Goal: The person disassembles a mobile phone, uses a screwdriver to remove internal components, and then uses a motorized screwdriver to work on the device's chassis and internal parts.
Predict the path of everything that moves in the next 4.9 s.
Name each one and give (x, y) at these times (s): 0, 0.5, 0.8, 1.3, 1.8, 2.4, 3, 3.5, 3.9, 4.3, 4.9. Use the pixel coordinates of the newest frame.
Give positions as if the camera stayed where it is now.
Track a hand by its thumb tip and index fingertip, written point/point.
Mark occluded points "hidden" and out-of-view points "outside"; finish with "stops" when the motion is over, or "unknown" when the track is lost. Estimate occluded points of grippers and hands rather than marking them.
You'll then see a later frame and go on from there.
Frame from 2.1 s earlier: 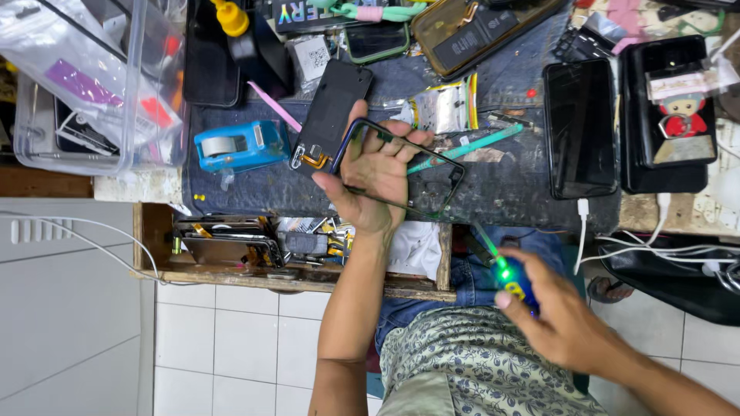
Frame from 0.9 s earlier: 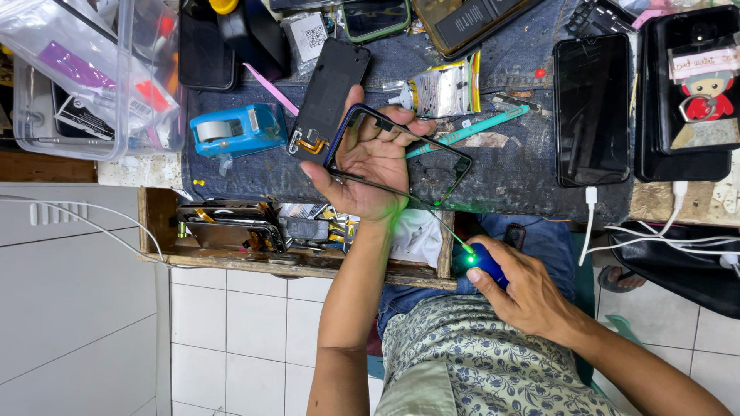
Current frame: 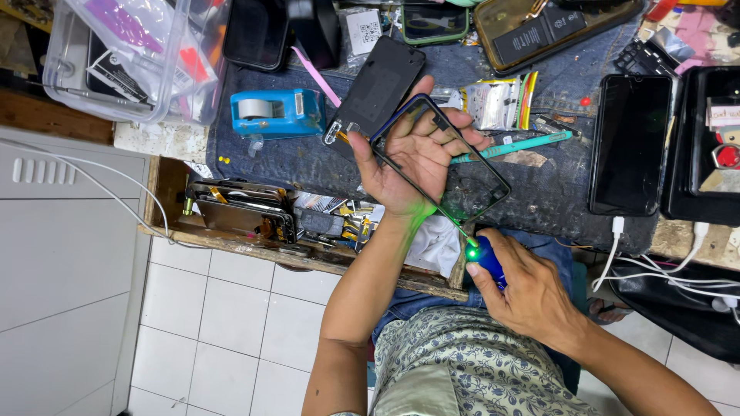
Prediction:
hollow black phone frame: (439, 161) (444, 161) (443, 162) (445, 163) (440, 162) (433, 157) (436, 159) (462, 173) (485, 182) (500, 164) (469, 178)
blue motorized screwdriver with green light: (486, 261) (478, 250) (476, 248) (475, 238) (508, 279) (524, 281) (512, 284) (567, 233) (602, 196) (597, 203) (586, 260)
left hand: (344, 138)/(432, 86) (353, 141)/(440, 89) (354, 144)/(442, 88) (356, 145)/(448, 87) (344, 138)/(432, 82) (332, 141)/(411, 79) (332, 142)/(416, 78) (359, 122)/(472, 73) (481, 153)/(523, 148) (425, 177)/(439, 144) (399, 170)/(402, 147)
right hand: (473, 267)/(483, 231) (465, 256)/(475, 224) (463, 253)/(479, 219) (462, 248)/(479, 211) (495, 286)/(515, 250) (505, 285)/(524, 250) (496, 288)/(511, 253) (526, 229)/(550, 192) (556, 186)/(585, 147) (562, 182)/(599, 161) (577, 281)/(592, 234)

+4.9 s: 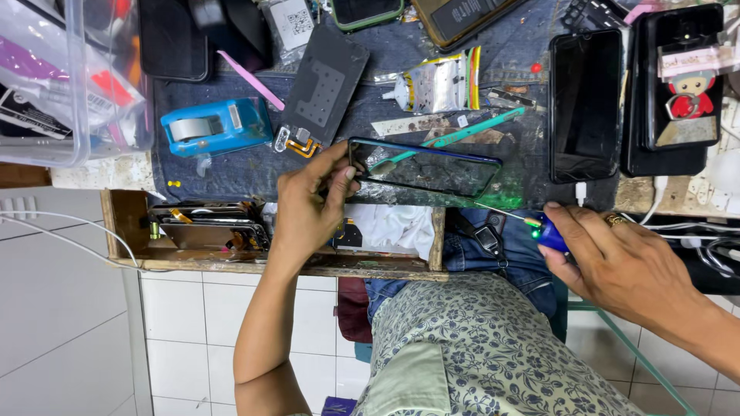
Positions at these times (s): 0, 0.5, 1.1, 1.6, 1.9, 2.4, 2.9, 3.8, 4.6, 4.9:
blue motorized screwdriver with green light: (553, 235) (556, 225) (544, 230) (533, 228) (531, 229) (530, 229) (515, 226) (485, 220) (509, 258) (478, 269)
left hand: (349, 170)/(348, 144) (350, 169)/(348, 142) (349, 169)/(347, 141) (348, 170)/(347, 142) (349, 170)/(347, 142) (349, 169)/(347, 141) (348, 170)/(346, 141) (349, 169)/(348, 140) (370, 230)/(362, 212) (375, 232)/(366, 214)
right hand: (547, 256)/(557, 207) (546, 243)/(559, 198) (539, 248)/(546, 203) (529, 245)/(536, 199) (527, 244)/(533, 202) (528, 245)/(532, 203) (516, 241)/(519, 199) (480, 234)/(477, 188) (492, 271)/(503, 234) (466, 277)/(475, 241)

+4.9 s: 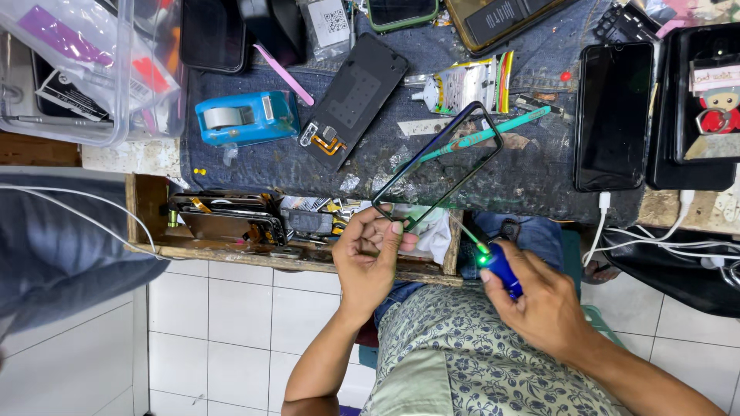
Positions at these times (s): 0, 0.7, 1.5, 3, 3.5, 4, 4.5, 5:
hollow black phone frame: (437, 165) (459, 153) (461, 146) (472, 148) stops
blue motorized screwdriver with green light: (498, 269) (514, 266) (507, 266) (526, 260) (556, 266) (547, 260) (545, 260) (540, 256)
flat bubble-wrapped package: hidden (193, 201) (193, 201) (228, 150) outside outside outside outside
left hand: (397, 227)/(388, 209) (418, 218)/(412, 198) (397, 174)/(388, 150) (221, 134)/(154, 111) outside outside outside (425, 32)/(423, 39)
right hand: (486, 277)/(495, 241) (504, 269)/(514, 235) (491, 272)/(493, 240) (512, 252)/(506, 221) (543, 262)/(536, 232) (536, 258)/(530, 227) (533, 259)/(527, 228) (525, 257)/(517, 228)

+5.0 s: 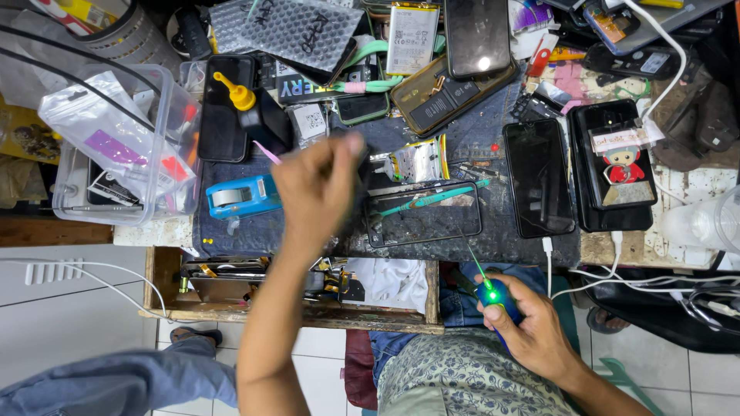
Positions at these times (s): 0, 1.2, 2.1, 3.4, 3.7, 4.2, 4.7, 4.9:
blue motorized screwdriver with green light: (498, 305) (511, 374) (518, 377) (505, 295) (499, 383) (498, 408) stops
left hand: (358, 143)/(358, 146) (411, 383)/(402, 373) (424, 386)/(406, 371) (430, 311)/(436, 323) (436, 395)/(445, 397) (448, 414)/outside (462, 409)/outside (453, 415)/outside
right hand: (483, 306)/(478, 281) (514, 406)/(495, 351) (526, 408)/(507, 349) (491, 324)/(482, 289) (506, 402)/(505, 375) outside/(518, 399) (504, 411)/(524, 399) outside/(524, 400)

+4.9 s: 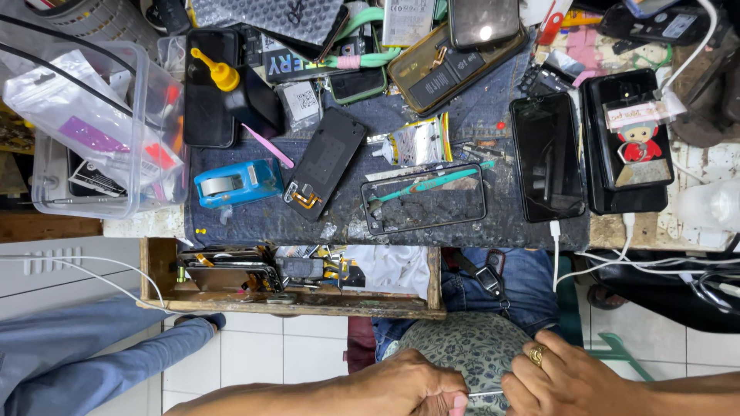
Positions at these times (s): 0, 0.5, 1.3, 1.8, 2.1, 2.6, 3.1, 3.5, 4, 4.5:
blue motorized screwdriver with green light: (499, 393) (357, 358) (365, 380) (385, 325) (403, 329) (482, 317) (467, 302) (408, 280) (451, 298) (482, 174)
black phone screen panel with orange flex cable: (325, 163) (325, 163) (325, 163) (325, 163) (325, 163) (325, 163) (325, 163) (325, 163) (327, 170) (263, 192)
left hand: (457, 406)/(448, 409) (393, 325)/(396, 341) (444, 388)/(441, 385) (405, 306)/(411, 319) (419, 276)/(435, 283) (287, 256)/(309, 258) (327, 256)/(322, 249) (324, 242)/(307, 237) (325, 201)/(274, 188) (261, 234)/(247, 229)
right hand: (514, 402)/(529, 386) (529, 338)/(509, 323) (519, 390)/(527, 385) (500, 315)/(497, 303) (468, 317)/(463, 270) (473, 335)/(469, 314) (451, 322)/(457, 284) (412, 298)/(405, 260) (443, 313)/(440, 273) (476, 184)/(498, 158)

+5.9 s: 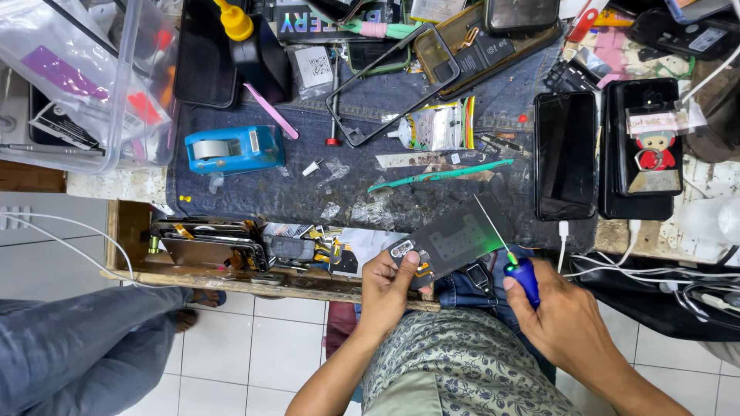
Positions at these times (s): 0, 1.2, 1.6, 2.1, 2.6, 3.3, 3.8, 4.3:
blue motorized screwdriver with green light: (523, 281) (486, 293) (508, 289) (498, 290) (491, 293) (467, 298) (505, 301) (485, 287)
black phone screen panel with orange flex cable: (447, 242) (448, 242) (432, 245) (435, 244) (434, 244) (436, 244) (384, 238) (418, 156)
left hand: (414, 254)/(425, 257) (414, 258)/(425, 254) (397, 257)/(407, 253) (400, 257)/(408, 252) (398, 256)/(407, 252) (399, 257)/(407, 251) (370, 206)/(356, 183) (423, 132)/(407, 106)
right hand: (508, 285)/(525, 275) (472, 298)/(485, 279) (493, 290)/(508, 274) (484, 293)/(497, 276) (476, 294)/(488, 283) (455, 304)/(463, 286) (487, 308)/(494, 282) (472, 293)/(478, 265)

